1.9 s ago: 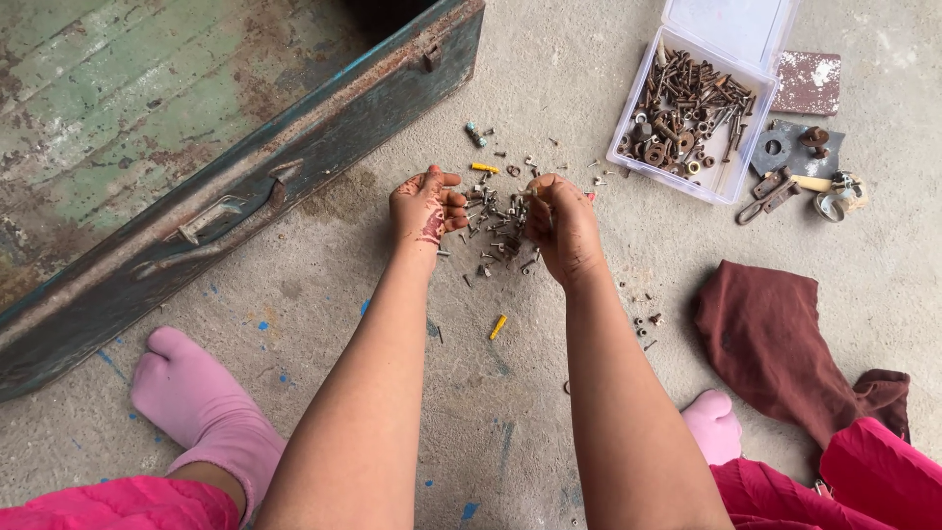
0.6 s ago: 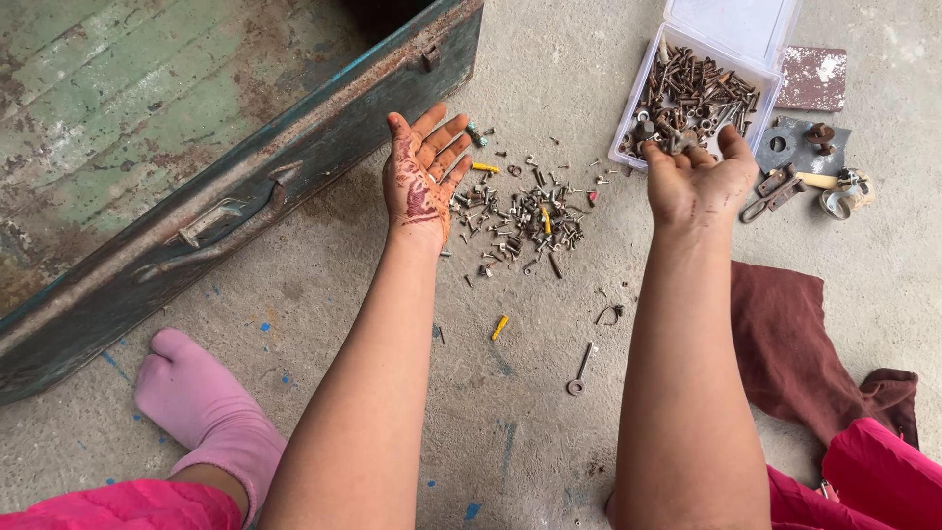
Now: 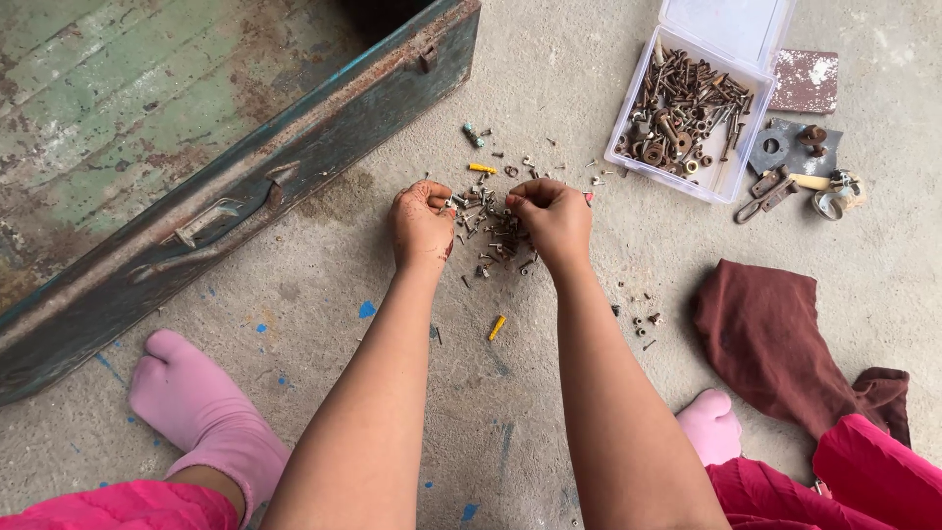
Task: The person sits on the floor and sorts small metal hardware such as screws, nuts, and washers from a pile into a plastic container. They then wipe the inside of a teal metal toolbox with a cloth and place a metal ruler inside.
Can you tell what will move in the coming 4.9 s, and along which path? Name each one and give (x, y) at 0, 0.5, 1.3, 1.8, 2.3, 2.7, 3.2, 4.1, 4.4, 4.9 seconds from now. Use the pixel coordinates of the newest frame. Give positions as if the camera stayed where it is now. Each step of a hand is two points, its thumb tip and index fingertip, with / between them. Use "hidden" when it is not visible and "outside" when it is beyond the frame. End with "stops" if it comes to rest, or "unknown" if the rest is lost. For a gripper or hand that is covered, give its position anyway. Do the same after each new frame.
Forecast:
yellow plastic wall plug: (546, 224) (541, 228) (515, 219) stops
left hand: (450, 212)/(447, 197) (476, 231)/(465, 206) (457, 211)/(464, 217) (469, 223)/(464, 211) (472, 198)/(464, 189) (471, 201)/(466, 196) (460, 205)/(461, 178) (473, 210)/(477, 218) (468, 217)/(478, 214) (451, 193)/(446, 189)
right hand: (516, 200)/(518, 194) (545, 230)/(566, 234) (543, 218)/(551, 221) (543, 208)/(532, 215) (544, 226)/(532, 208) (547, 204)/(552, 199) (559, 183)/(547, 182) (528, 217)/(532, 214) (510, 213)/(514, 209) (525, 196)/(522, 209)

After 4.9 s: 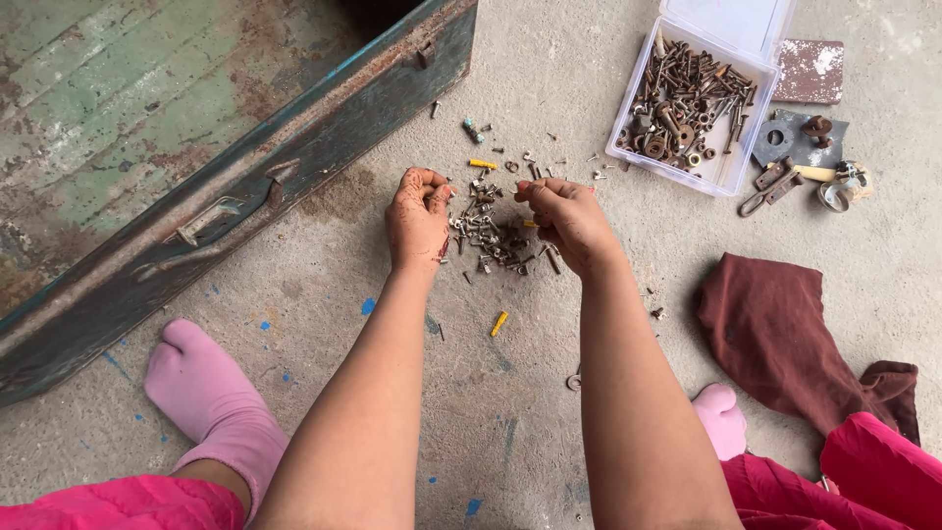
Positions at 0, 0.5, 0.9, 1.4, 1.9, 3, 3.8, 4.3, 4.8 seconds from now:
handful of small metal nuts: hidden hidden hidden hidden hidden hidden hidden (557, 184) (579, 169)
left hand: (446, 189)/(441, 185) (448, 185)/(454, 178) (445, 181)/(449, 177) (433, 189)/(438, 190) (444, 188)/(440, 191) (459, 192)/(464, 192) (454, 191)/(460, 191) (450, 157)/(456, 160) (524, 103)/(562, 113)
right hand: (520, 191)/(518, 204) (501, 198)/(494, 189) (506, 208)/(509, 209) (495, 202)/(494, 192) (543, 212)/(556, 206) (520, 214)/(520, 203) (536, 171)/(546, 165) (548, 161)/(539, 167) (614, 148)/(589, 135)

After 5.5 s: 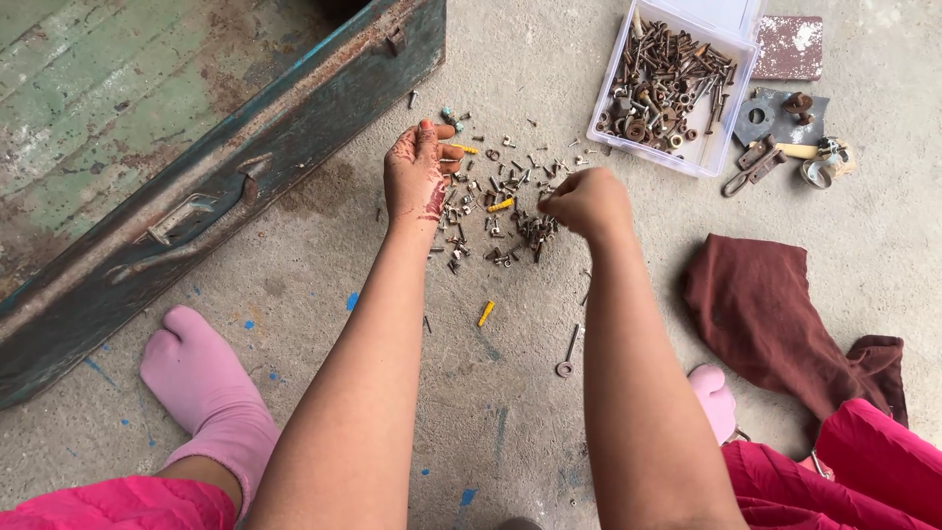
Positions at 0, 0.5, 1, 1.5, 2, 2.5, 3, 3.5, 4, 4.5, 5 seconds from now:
left hand: (428, 120)/(452, 132) (420, 136)/(441, 149) (412, 139)/(435, 149) (409, 144)/(431, 155) (396, 141)/(419, 153) (395, 145)/(416, 155) (400, 145)/(421, 155) (403, 145)/(424, 155) (400, 146)/(421, 157) (397, 149)/(420, 158) (410, 172)/(406, 160)
right hand: (547, 207)/(558, 204) (501, 218)/(509, 220) (515, 235)/(515, 220) (480, 235)/(495, 232) (438, 257)/(444, 244) (442, 252)/(446, 238) (597, 129)/(575, 127) (498, 176)/(505, 164) (512, 170)/(509, 170) (477, 176)/(467, 154) (478, 194)/(484, 186)

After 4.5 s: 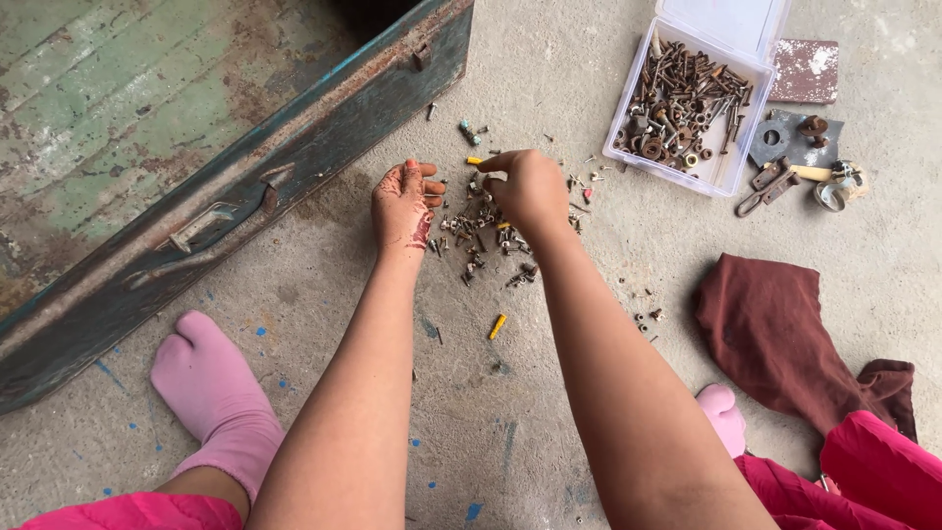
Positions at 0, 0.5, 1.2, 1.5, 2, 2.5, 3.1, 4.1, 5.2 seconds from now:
left hand: (414, 160)/(436, 170) (425, 182)/(422, 171) (435, 205)/(449, 187) (437, 210)/(438, 200) (435, 161)/(443, 158) (546, 155)/(559, 153) (472, 225)/(479, 208) (569, 181)/(567, 158) (552, 125)/(557, 119)
right hand: (492, 189)/(483, 167) (492, 207)/(498, 198) (452, 251)/(436, 234) (449, 249)/(453, 226) (544, 170)/(543, 183) (575, 159)/(532, 180) (541, 179)/(540, 174) (609, 177)/(585, 172) (684, 183)/(710, 179)

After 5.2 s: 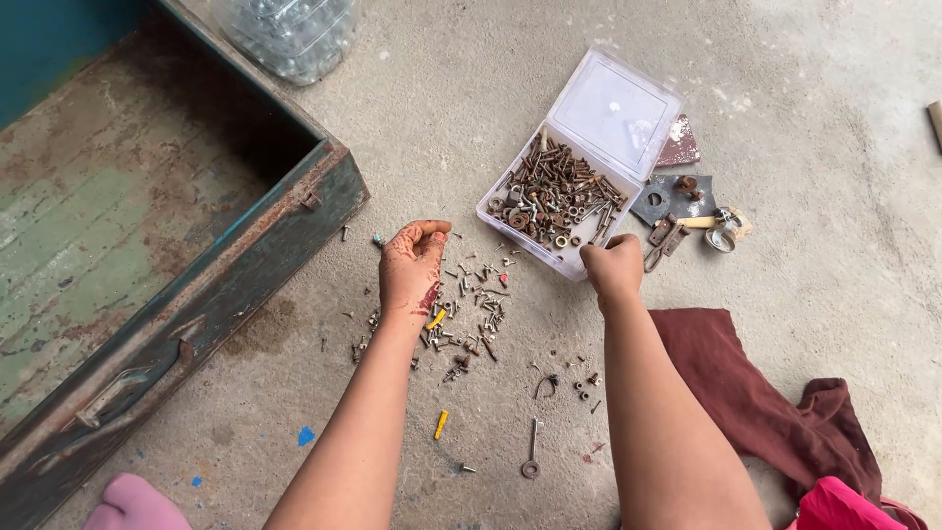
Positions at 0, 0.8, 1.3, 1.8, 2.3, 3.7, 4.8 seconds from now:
clear plastic container with hinged lid: (577, 177) (497, 204) (512, 120) (571, 8) (317, 205) outside (436, 99)
left hand: (446, 234)/(450, 227) (468, 267)/(461, 252) (399, 210)/(382, 149) outside outside outside (403, 174)/(396, 114)
right hand: (587, 253)/(609, 244) (545, 279)/(544, 231) (673, 54)/(608, 49) outside (787, 360)/(608, 135) outside (476, 155)/(472, 109)

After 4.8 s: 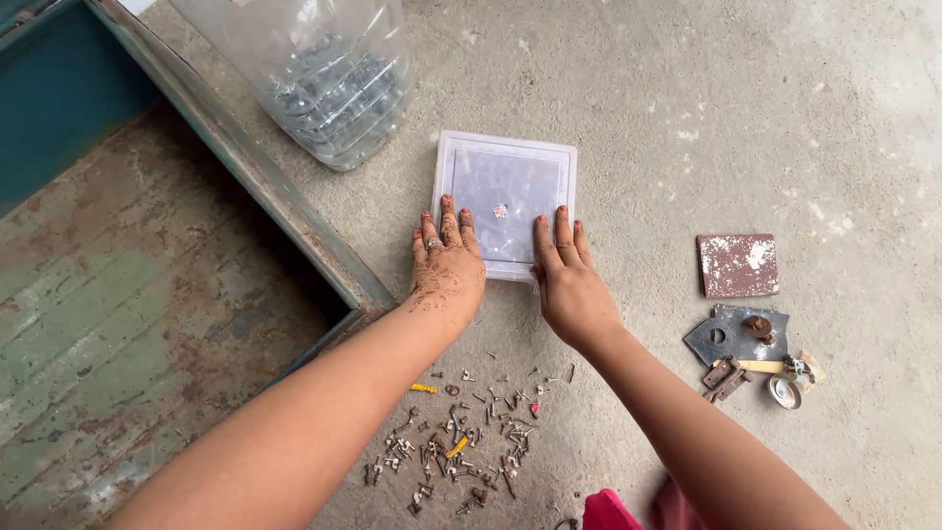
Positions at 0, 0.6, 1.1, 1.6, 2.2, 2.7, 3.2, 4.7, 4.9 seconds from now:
clear plastic container with hinged lid: (505, 208) (466, 209) (423, 190) (429, 220) stops
maroon cloth: (673, 509) (673, 509) (673, 509) (673, 509) (673, 509) (673, 509) outside hidden hidden
left hand: (457, 274)/(458, 210) (448, 293)/(438, 240) (432, 282)/(421, 245) (444, 276)/(448, 233) (352, 404)/(358, 342) (624, 474)/(662, 397) (743, 498)/(787, 439) outside unknown
right hand: (539, 268)/(541, 219) (526, 280)/(508, 218) (520, 220)/(472, 176) (515, 276)/(493, 221) (495, 383)/(485, 320) (794, 483)/(836, 416) outside/(741, 520) unknown

